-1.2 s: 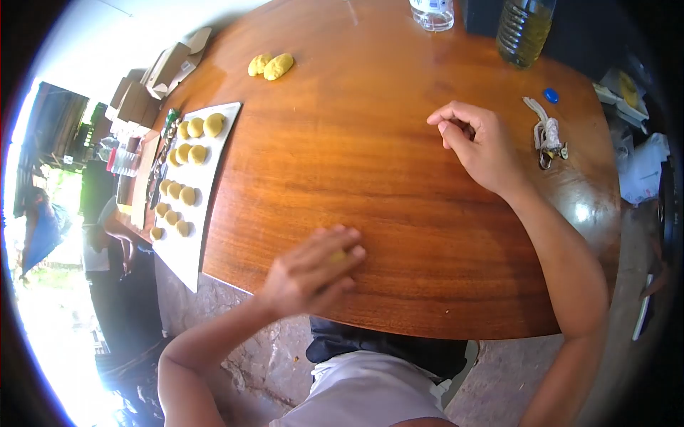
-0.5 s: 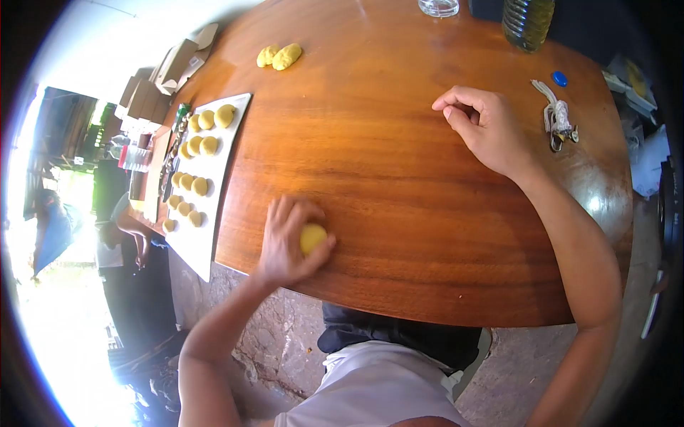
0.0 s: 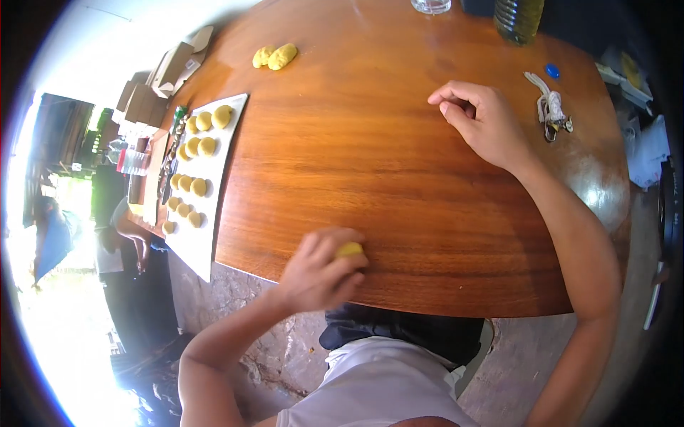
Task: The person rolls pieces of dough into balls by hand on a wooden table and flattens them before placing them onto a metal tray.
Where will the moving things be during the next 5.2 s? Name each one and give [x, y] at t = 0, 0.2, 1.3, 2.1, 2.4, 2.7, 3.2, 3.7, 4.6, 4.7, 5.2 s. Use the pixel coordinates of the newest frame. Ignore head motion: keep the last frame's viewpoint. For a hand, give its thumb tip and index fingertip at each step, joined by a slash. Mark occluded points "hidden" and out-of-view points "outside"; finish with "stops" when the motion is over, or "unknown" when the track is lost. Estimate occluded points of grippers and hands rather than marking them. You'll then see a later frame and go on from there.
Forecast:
yellow dough ball: [348, 252] [322, 199] [349, 244] [338, 200] [335, 186] [331, 171] [364, 247] [365, 181] [398, 149] [396, 155] [383, 154]
left hand: [359, 269]/[361, 253] [333, 200]/[332, 175] [365, 251]/[360, 204] [354, 174]/[336, 140] [428, 197]/[417, 147] [340, 153]/[321, 121] [384, 296]/[362, 220] [391, 182]/[349, 124] [418, 149]/[393, 87] [400, 147]/[386, 83] [370, 166]/[389, 139]

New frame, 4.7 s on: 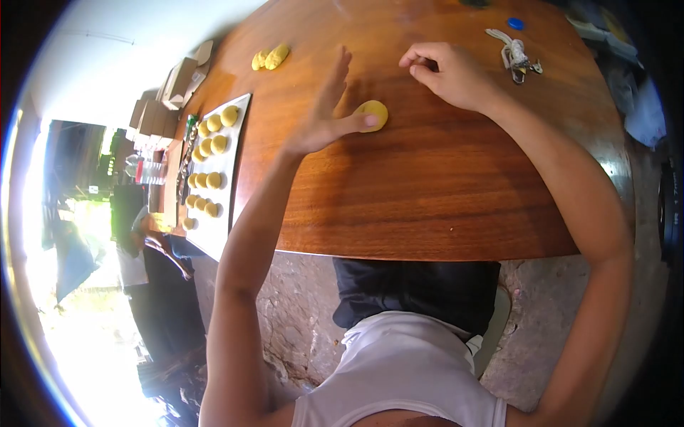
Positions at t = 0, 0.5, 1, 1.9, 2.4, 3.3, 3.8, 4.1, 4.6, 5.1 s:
yellow dough ball: [371, 115] [360, 116] [339, 124] [322, 162] [339, 119] [361, 69] [328, 145] [322, 201] [322, 202] [323, 189]
left hand: [373, 108]/[356, 60] [353, 130]/[365, 104] [288, 93]/[296, 84] [351, 178]/[312, 126] [380, 49]/[349, 27] [378, 35]/[374, 15] [417, 171]/[364, 104] [351, 243]/[358, 173] [296, 66]/[303, 64] [315, 64]/[321, 65]
right hand: [413, 66]/[407, 63] [414, 65]/[409, 65] [411, 68]/[408, 69] [414, 66]/[405, 58] [411, 63]/[402, 53] [413, 63]/[402, 55] [414, 62]/[402, 52] [407, 77]/[398, 72] [357, 189]/[337, 178] [353, 200]/[337, 168]

